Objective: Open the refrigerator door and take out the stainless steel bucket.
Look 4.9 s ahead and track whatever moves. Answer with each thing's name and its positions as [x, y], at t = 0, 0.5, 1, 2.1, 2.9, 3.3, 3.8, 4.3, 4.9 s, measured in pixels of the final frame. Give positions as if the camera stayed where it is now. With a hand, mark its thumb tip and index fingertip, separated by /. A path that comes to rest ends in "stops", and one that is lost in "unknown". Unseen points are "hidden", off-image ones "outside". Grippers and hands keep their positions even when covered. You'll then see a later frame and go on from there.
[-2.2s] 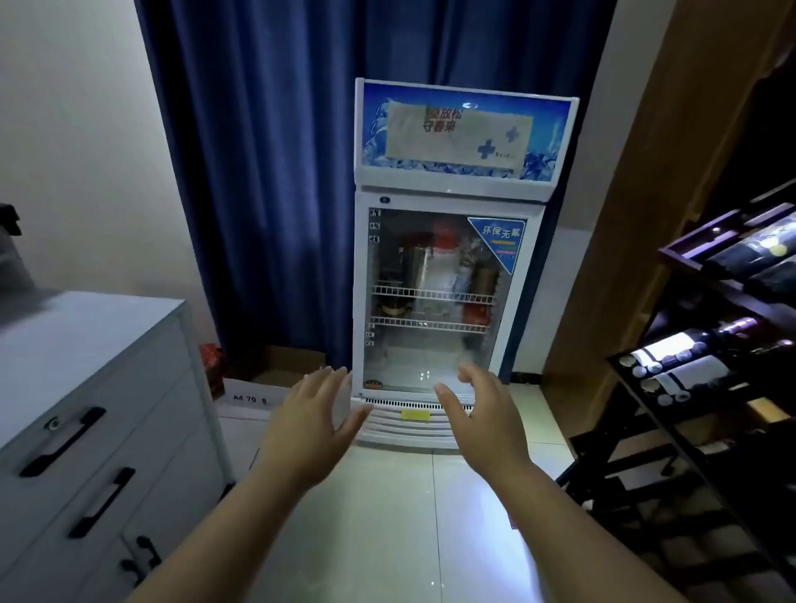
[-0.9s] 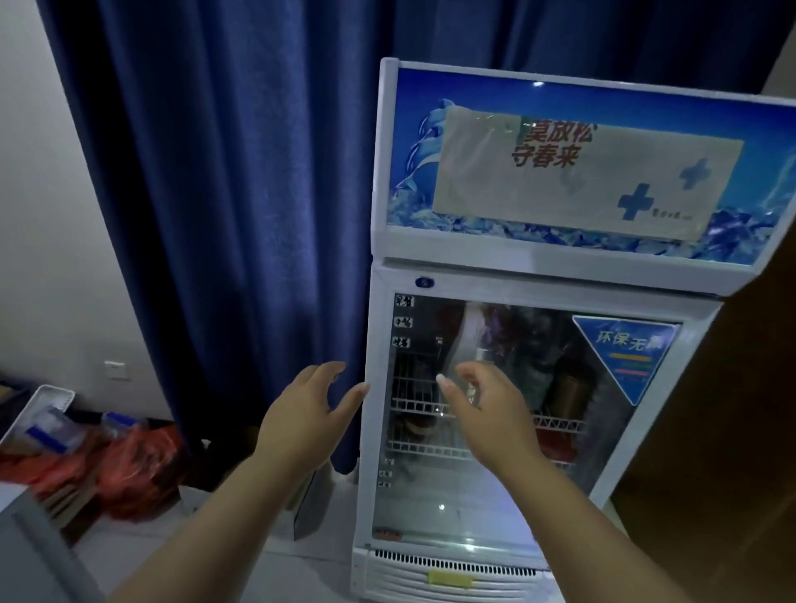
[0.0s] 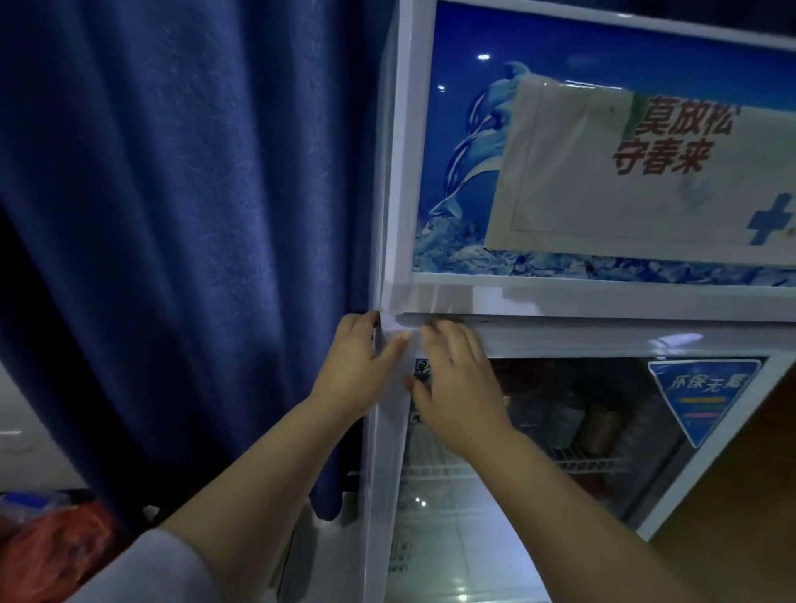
glass refrigerator door: [553, 479] [549, 490] [572, 531] outside outside outside outside [771, 535] [771, 535]
left hand: [409, 327]/[402, 323] [401, 332]/[394, 340] [445, 435]/[427, 429] unknown
right hand: [413, 385]/[431, 335] [412, 390]/[432, 337] [450, 488]/[478, 419] unknown

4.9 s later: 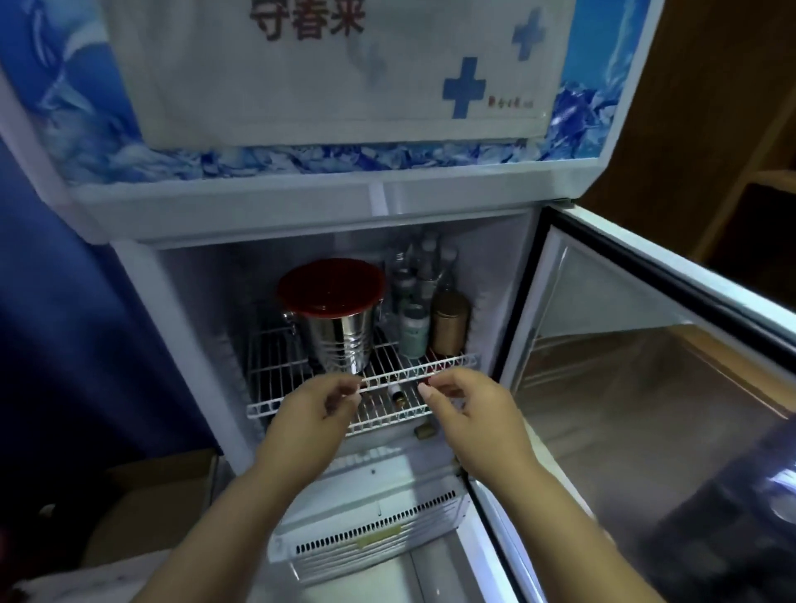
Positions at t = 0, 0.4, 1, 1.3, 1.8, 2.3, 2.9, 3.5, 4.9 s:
stainless steel bucket: [337, 336] [337, 336] [343, 336] [343, 339] [338, 325] [344, 383] [324, 503] outside hidden
red plastic lid: [331, 286] [331, 286] [334, 291] [335, 291] [333, 278] [333, 315] [313, 397] [108, 573] hidden
left hand: [356, 395]/[364, 379] [328, 326]/[323, 317] [330, 293]/[282, 286] [326, 301]/[287, 282] [323, 287]/[279, 258] [321, 338]/[267, 305] [292, 460]/[214, 389] outside unknown
right hand: [424, 383]/[423, 384] [388, 321]/[394, 326] [351, 281]/[368, 278] [350, 288]/[360, 285] [353, 274]/[368, 261] [355, 320]/[377, 299] [344, 418]/[372, 374] [168, 594]/[219, 480] unknown

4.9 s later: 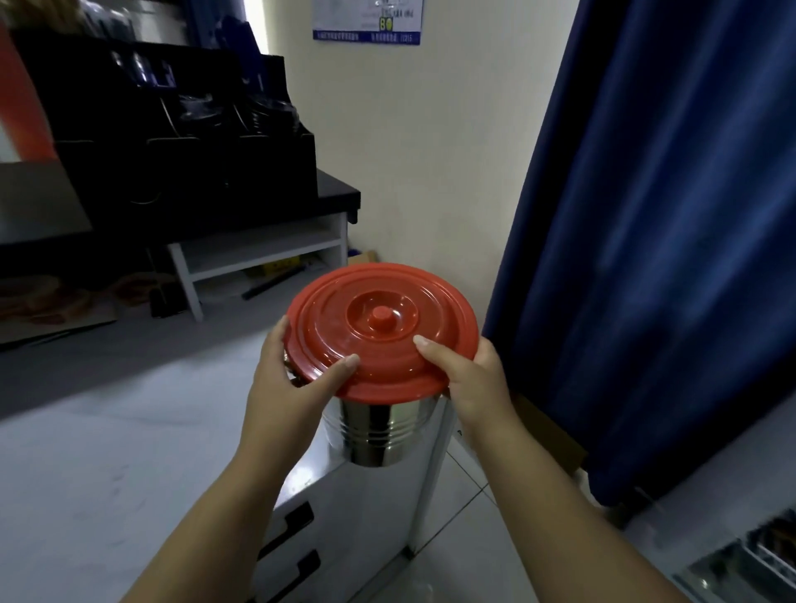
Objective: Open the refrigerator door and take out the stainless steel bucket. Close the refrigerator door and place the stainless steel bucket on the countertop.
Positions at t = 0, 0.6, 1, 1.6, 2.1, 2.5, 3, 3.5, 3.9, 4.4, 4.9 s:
stainless steel bucket: [378, 420] [364, 381] [362, 373] [354, 373] [354, 373] [354, 373] hidden hidden hidden hidden hidden
red plastic lid: [382, 327] [359, 305] [359, 296] [364, 301] [364, 301] [364, 301] hidden hidden hidden hidden hidden
left hand: [359, 354]/[305, 302] [345, 323]/[297, 286] [342, 312]/[297, 276] [307, 310]/[289, 299] [447, 388]/[451, 386] [604, 487]/[612, 491] outside unknown
right hand: [413, 341]/[439, 320] [384, 316]/[408, 306] [382, 300]/[404, 296] [457, 318]/[462, 320] [569, 443]/[569, 445] outside unknown

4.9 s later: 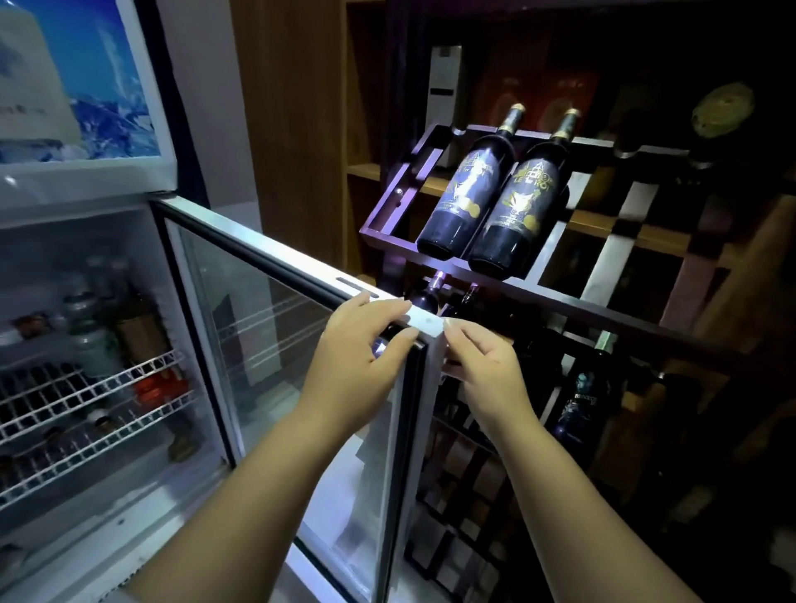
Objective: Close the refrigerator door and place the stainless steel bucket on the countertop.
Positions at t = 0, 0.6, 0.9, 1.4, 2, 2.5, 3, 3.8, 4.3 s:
glass refrigerator door: [308, 404] [270, 464] [201, 516] [43, 537] outside outside outside outside outside
left hand: [410, 326]/[419, 307] [322, 402]/[324, 362] [119, 504]/[145, 430] outside outside outside outside outside outside
right hand: [448, 325]/[427, 322] [360, 390]/[345, 374] [195, 477]/[186, 438] outside outside outside outside outside outside

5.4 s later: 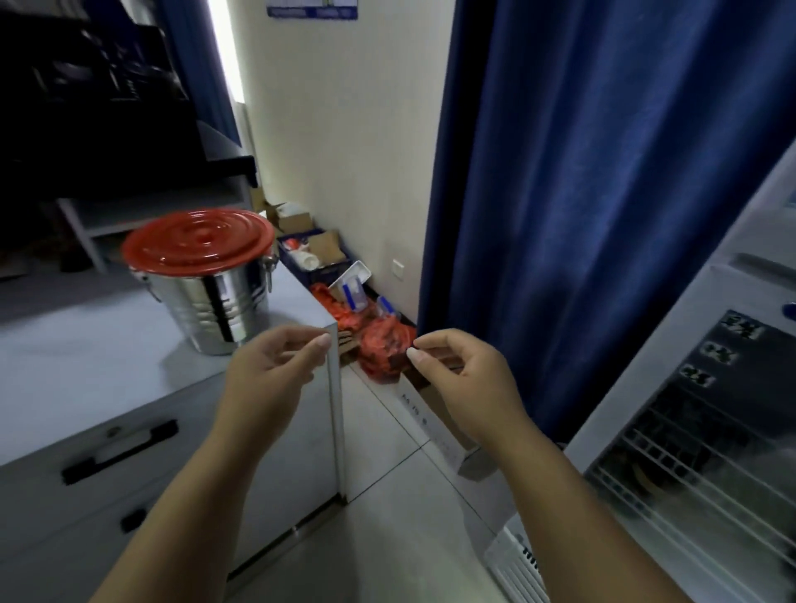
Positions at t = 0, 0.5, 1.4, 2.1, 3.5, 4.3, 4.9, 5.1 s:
stainless steel bucket: [214, 301] [214, 301] [215, 305] [199, 290] outside hidden hidden hidden
red plastic lid: [200, 239] [200, 239] [205, 239] [175, 227] outside hidden hidden hidden
left hand: [326, 336]/[330, 334] [168, 260]/[172, 257] [161, 234]/[139, 222] [135, 231]/[99, 215] unknown
right hand: [412, 350]/[409, 345] [273, 271]/[277, 269] [229, 226]/[251, 213] [211, 216]/[223, 197] outside unknown

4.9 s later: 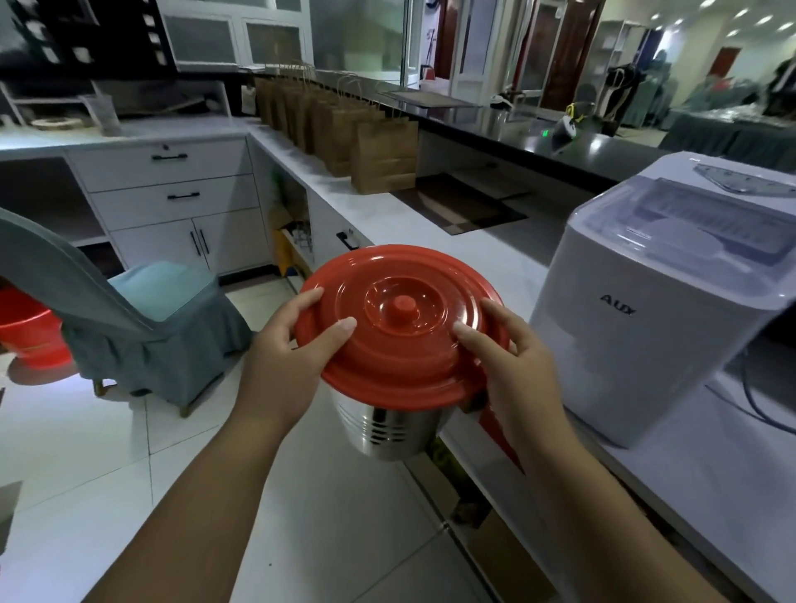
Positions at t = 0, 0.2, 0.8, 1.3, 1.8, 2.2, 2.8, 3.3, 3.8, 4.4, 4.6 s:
stainless steel bucket: [392, 423] [349, 369] [351, 276] [419, 237] [450, 234] [455, 227] [459, 210] stops
red plastic lid: [403, 322] [371, 285] [383, 223] [446, 198] [484, 204] [492, 202] [492, 194] [460, 148] [410, 180] [411, 224] [411, 232]
left hand: [355, 317]/[324, 280] [325, 274]/[310, 243] [353, 211]/[348, 190] [421, 185]/[418, 172] [463, 189]/[464, 178] [473, 190]/[477, 178] [471, 182]/[477, 180] [439, 148]/[443, 147] [395, 176]/[395, 178] [397, 213]/[389, 219] [397, 222]/[388, 225]
right hand: [461, 325]/[481, 289] [420, 289]/[444, 262] [420, 233]/[436, 214] [473, 206]/[490, 190] [507, 209]/[536, 208] [511, 206]/[543, 208] [509, 197]/[530, 199] [467, 148]/[492, 136] [412, 178]/[432, 172] [417, 230]/[440, 240] [419, 237]/[448, 248]

